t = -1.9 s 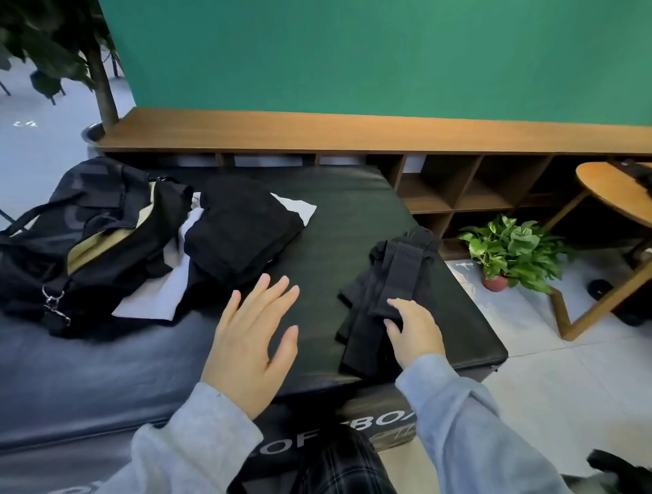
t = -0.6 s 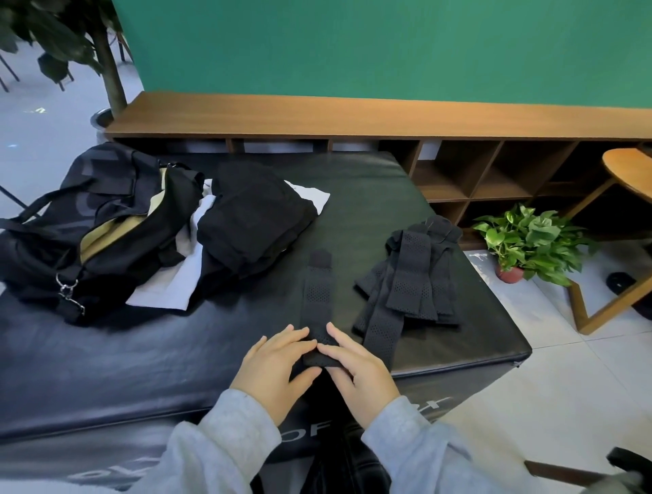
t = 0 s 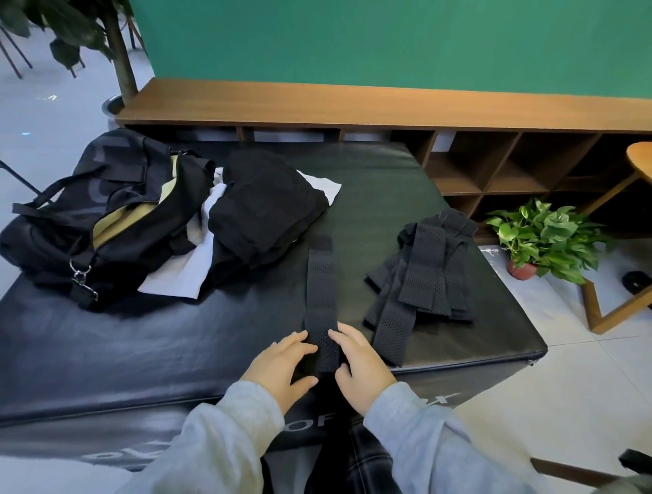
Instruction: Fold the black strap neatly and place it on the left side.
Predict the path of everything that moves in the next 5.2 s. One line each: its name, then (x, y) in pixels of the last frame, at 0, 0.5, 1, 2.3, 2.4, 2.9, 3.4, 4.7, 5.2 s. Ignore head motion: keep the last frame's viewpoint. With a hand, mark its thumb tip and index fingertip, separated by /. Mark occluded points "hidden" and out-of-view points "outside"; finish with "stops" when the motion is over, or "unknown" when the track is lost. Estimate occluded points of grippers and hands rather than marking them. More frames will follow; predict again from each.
black perforated strap: (321, 306) (322, 297) (323, 295) (317, 290) (308, 292) (305, 291) (310, 291) (310, 301) (312, 308)
left hand: (316, 367)/(319, 334) (304, 357)/(309, 338) (301, 340)/(303, 314) (300, 327)/(301, 314) (299, 323)/(301, 317) (301, 328)/(295, 312) (292, 328)/(295, 311) (309, 330)/(292, 302) (297, 330)/(290, 298)
right hand: (342, 357)/(328, 322) (327, 346)/(324, 328) (328, 336)/(330, 338) (324, 320)/(320, 315) (324, 325)/(320, 315) (315, 331)/(318, 306) (319, 326)/(317, 311) (316, 330)/(306, 327) (333, 321)/(341, 306)

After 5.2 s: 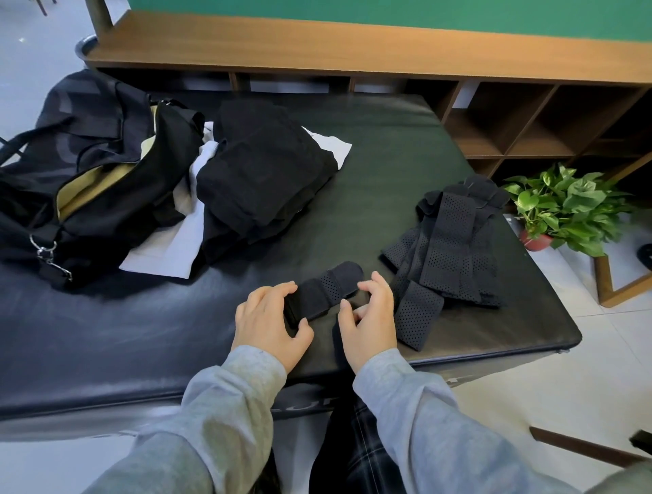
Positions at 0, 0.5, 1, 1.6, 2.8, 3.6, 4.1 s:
black perforated strap: (321, 291) (313, 297) (309, 301) (297, 306) (31, 324) stops
black garment: (263, 171) (263, 171) (263, 171) (263, 171) (263, 171) (263, 162) (297, 136)
white cloth: (174, 238) (174, 238) (174, 238) (174, 238) (174, 238) (176, 216) (216, 164)
left hand: (304, 314)/(295, 278) (305, 313)/(290, 276) (308, 314)/(292, 276) (298, 315)/(289, 300) (59, 339)/(17, 316) (201, 274)/(197, 232) (253, 225)/(241, 191)
right hand: (344, 304)/(353, 288) (330, 311)/(323, 290) (320, 330)/(305, 322) (315, 340)/(303, 298) (210, 357)/(205, 312) (211, 243)/(206, 213) (262, 201)/(256, 180)

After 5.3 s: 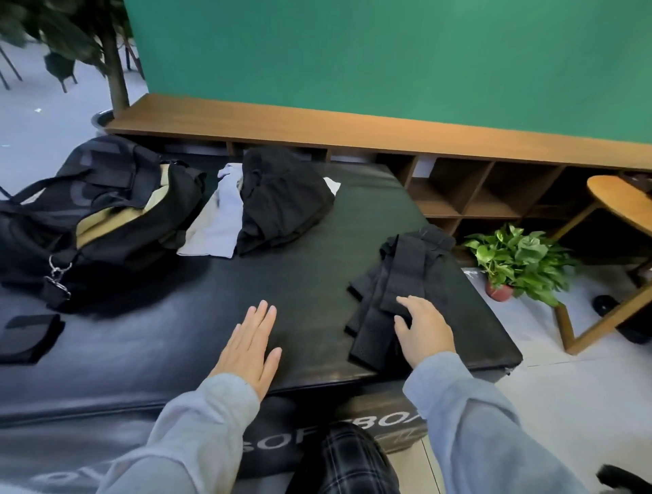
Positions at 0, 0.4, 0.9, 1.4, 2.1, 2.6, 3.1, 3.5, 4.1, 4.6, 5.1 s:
black perforated strap: (405, 275) (406, 272) (400, 273) (306, 291) (270, 305) (275, 310) stops
left hand: (276, 341)/(266, 302) (264, 344)/(264, 306) (266, 343)/(263, 305) (277, 358)/(272, 314) (265, 359)/(260, 326) (263, 359)/(265, 330) (253, 360)/(261, 331) (258, 353)/(263, 337) (256, 349)/(257, 347) (256, 354)/(262, 327) (251, 356)/(261, 336)
right hand: (397, 315)/(399, 294) (398, 306)/(396, 295) (394, 299)/(388, 289) (308, 347)/(308, 342) (291, 348)/(291, 343) (283, 341)/(288, 337) (286, 353)/(280, 329) (280, 347)/(277, 342) (287, 345)/(292, 348) (281, 349)/(282, 322) (293, 350)/(281, 334)

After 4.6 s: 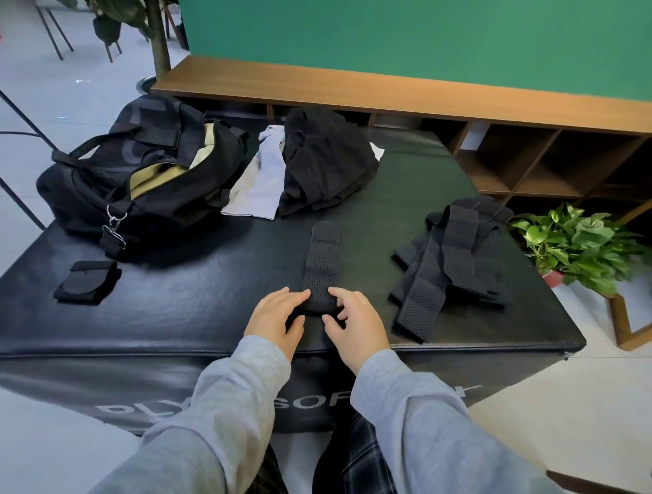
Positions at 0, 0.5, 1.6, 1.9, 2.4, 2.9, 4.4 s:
black perforated strap: (322, 269) (319, 272) (310, 274) (312, 275) (319, 289) (312, 293) (238, 323)
left hand: (299, 313)/(305, 287) (294, 315)/(304, 296) (307, 310)/(289, 279) (313, 306)/(287, 276) (302, 316)/(295, 277) (309, 311)/(287, 270) (235, 325)/(227, 305)
right hand: (324, 310)/(326, 284) (336, 313)/(324, 296) (332, 306)/(326, 288) (334, 307)/(322, 294) (334, 283)/(337, 272) (337, 288)/(328, 274) (253, 320)/(247, 304)

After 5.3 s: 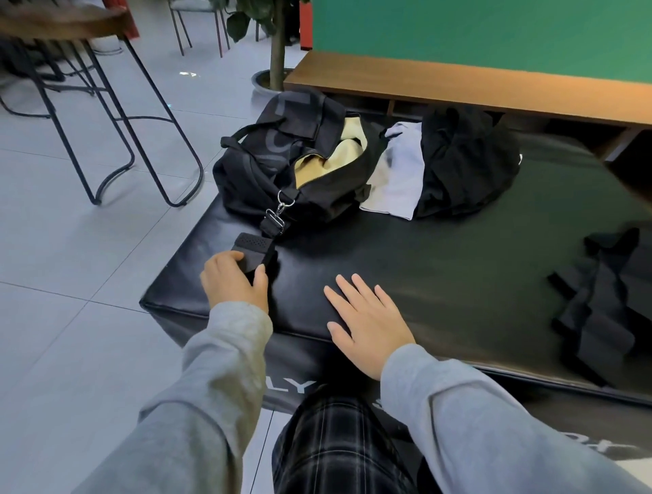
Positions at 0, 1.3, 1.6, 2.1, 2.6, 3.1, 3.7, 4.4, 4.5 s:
black perforated strap: (637, 285) (637, 285) (637, 285) (637, 285) (643, 280) (646, 274) (513, 274) (502, 278) (504, 278)
black perforated strap: (603, 321) (603, 321) (603, 321) (603, 321) (603, 321) (603, 321) (624, 314) (624, 313) (629, 315)
left hand: (254, 262)/(235, 253) (430, 299)/(410, 285) (488, 296)/(463, 278) (479, 328)/(488, 304) (494, 321)/(496, 306) (496, 322)/(498, 306) (511, 321)/(504, 279) (490, 308)/(488, 291) (491, 304)/(487, 285)
right hand: (335, 321)/(325, 281) (496, 305)/(511, 279) (578, 315)/(596, 293) (621, 353)/(637, 315) (644, 331)/outside outside (516, 320)/(521, 325) (551, 304)/(556, 281) (559, 289)/(557, 269)

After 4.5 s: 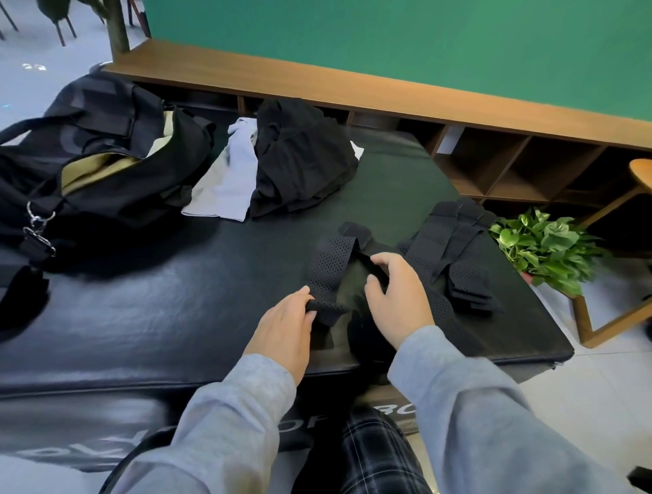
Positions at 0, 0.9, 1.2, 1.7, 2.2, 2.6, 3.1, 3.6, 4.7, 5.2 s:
black perforated strap: (330, 270) (328, 271) (326, 272) (323, 270) (294, 264) (277, 295) (273, 300) (266, 319) (270, 293) (268, 302)
black perforated strap: (424, 288) hidden hidden hidden (400, 275) stops
left hand: (306, 302)/(307, 281) (300, 301)/(300, 268) (301, 299)/(303, 268) (302, 301)/(300, 268) (299, 297)/(298, 266) (272, 339)/(266, 316) (265, 339)/(268, 307) (254, 354)/(265, 335) (271, 325)/(266, 303) (258, 351)/(262, 319)
right hand: (369, 275)/(369, 255) (337, 239)/(350, 242) (337, 237)/(340, 233) (314, 239)/(320, 231) (303, 243)/(296, 238) (313, 318)/(296, 301) (294, 337)/(285, 304) (289, 347)/(281, 345) (299, 332)/(288, 312) (298, 346)/(288, 318)

